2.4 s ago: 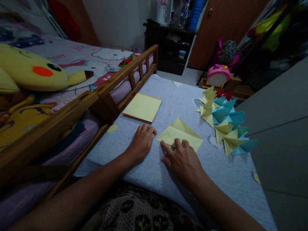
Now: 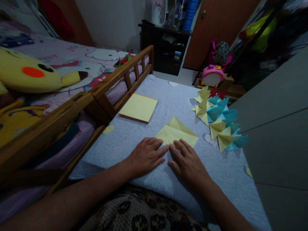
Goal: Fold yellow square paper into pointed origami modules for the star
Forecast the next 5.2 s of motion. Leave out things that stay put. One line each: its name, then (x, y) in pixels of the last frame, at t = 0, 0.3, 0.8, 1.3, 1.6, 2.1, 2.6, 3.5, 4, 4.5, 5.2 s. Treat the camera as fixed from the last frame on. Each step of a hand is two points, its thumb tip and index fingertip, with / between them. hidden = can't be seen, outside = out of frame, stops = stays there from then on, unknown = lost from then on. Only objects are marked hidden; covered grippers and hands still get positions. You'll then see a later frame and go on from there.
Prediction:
yellow origami paper sheet: (176, 133) (176, 133) (176, 133) (176, 132) (176, 133) (176, 134) (176, 133) (176, 136) (177, 137) (175, 140) (182, 131)
left hand: (163, 158)/(169, 147) (163, 158)/(168, 147) (163, 157)/(168, 146) (165, 159)/(171, 145) (166, 160)/(172, 146) (167, 162)/(171, 145) (166, 163)/(173, 147) (155, 149)/(158, 136) (155, 148)/(160, 136) (155, 145)/(159, 149) (155, 137)/(152, 118)
right hand: (171, 159)/(169, 146) (171, 159)/(171, 147) (168, 163)/(171, 146) (165, 164)/(170, 144) (168, 164)/(172, 145) (184, 168)/(186, 153) (167, 163)/(170, 142) (194, 159)/(193, 149) (187, 152)/(182, 149) (194, 169)/(187, 166) (192, 144)/(196, 138)

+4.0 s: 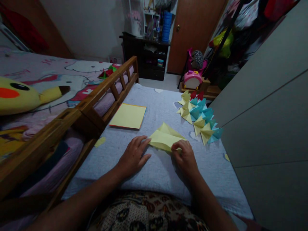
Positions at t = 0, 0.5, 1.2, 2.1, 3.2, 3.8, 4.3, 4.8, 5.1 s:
yellow origami paper sheet: (166, 139) (164, 141) (169, 132) (166, 139) (162, 144) (161, 144) (161, 138) (164, 136) (163, 136)
left hand: (148, 152)/(151, 140) (147, 149)/(151, 151) (146, 141)/(141, 125) (149, 136)/(147, 137) (149, 140)/(158, 141) (144, 145)/(148, 146) (145, 140)/(144, 144) (162, 150)/(166, 141) (164, 155)/(165, 141)
right hand: (176, 150)/(172, 148) (182, 163)/(176, 162) (178, 142)/(182, 137) (182, 141)/(176, 137) (174, 147)/(164, 139) (174, 152)/(168, 151) (173, 140)/(173, 141) (172, 141)/(169, 140) (172, 141)/(169, 140)

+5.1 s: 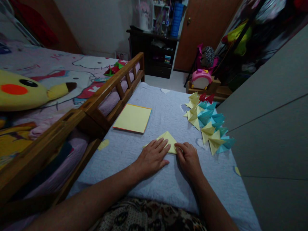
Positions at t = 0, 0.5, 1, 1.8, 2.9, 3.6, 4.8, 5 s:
left hand: (168, 162)/(170, 147) (169, 162)/(170, 146) (171, 160)/(170, 144) (165, 142)/(165, 141) (169, 148)/(167, 141) (171, 150)/(169, 139) (173, 167)/(175, 147) (172, 166)/(174, 146)
right hand: (178, 148)/(174, 146) (178, 148)/(173, 146) (177, 148)/(173, 146) (178, 148)/(174, 145) (178, 148)/(173, 145) (177, 148)/(173, 145) (176, 162)/(170, 149) (175, 163)/(171, 150)

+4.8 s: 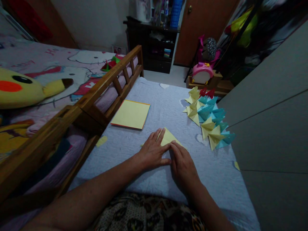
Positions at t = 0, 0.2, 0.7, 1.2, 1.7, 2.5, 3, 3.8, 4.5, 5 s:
yellow origami paper sheet: (168, 139) (167, 139) (165, 140) (164, 140) (165, 139) (166, 140) (164, 140) (166, 141) (161, 141) (164, 143)
left hand: (172, 162)/(174, 142) (171, 162)/(173, 141) (159, 167)/(162, 149) (140, 161)/(142, 149) (148, 158)/(151, 148) (137, 156)/(140, 149) (146, 149)/(148, 142) (154, 130)/(150, 128) (151, 140)/(151, 132) (154, 142)/(157, 133)
right hand: (175, 157)/(169, 145) (174, 159)/(170, 145) (169, 158)/(163, 149) (155, 162)/(155, 146) (155, 164)/(156, 147) (187, 162)/(187, 153) (179, 149)/(177, 143) (184, 133)/(189, 123) (168, 146)/(163, 145) (174, 142)/(171, 134)

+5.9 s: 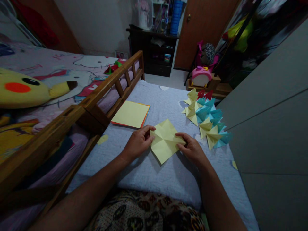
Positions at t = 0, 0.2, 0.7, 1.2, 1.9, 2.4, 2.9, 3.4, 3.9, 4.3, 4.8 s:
yellow origami paper sheet: (165, 140) (166, 140) (167, 140) (170, 150) (169, 149) (165, 144) stops
left hand: (153, 137)/(156, 132) (156, 139)/(160, 133) (160, 137)/(162, 138) (168, 141)/(171, 142) (170, 139)/(168, 143) (164, 137)/(162, 139) (164, 136)/(165, 135) (164, 156)/(167, 155) (163, 170)/(167, 156) stops
right hand: (178, 145)/(174, 137) (177, 145)/(174, 136) (176, 141)/(172, 141) (175, 143)/(175, 143) (179, 140)/(177, 140) (174, 148)/(172, 139) (170, 143)/(170, 132) (169, 143)/(170, 133) (172, 141)/(172, 133) (171, 143)/(175, 131) (173, 143)/(180, 127)

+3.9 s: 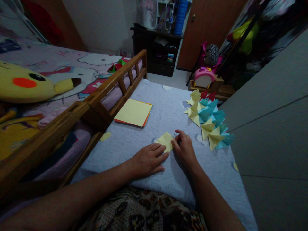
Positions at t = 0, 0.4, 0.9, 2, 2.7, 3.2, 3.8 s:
yellow origami paper sheet: (166, 141) (166, 141) (166, 141) (164, 141) (167, 142) (172, 139) (175, 129)
left hand: (164, 169)/(169, 155) (164, 170)/(169, 155) (163, 169)/(168, 155) (161, 174)/(167, 154) (164, 149)/(160, 139) (169, 144)/(170, 135) (175, 133)/(174, 132)
right hand: (174, 140)/(174, 132) (173, 142)/(177, 130) (175, 143)/(182, 127) (169, 148)/(164, 144) (171, 145)/(173, 139) (178, 139)/(179, 141) (184, 132)/(186, 132)

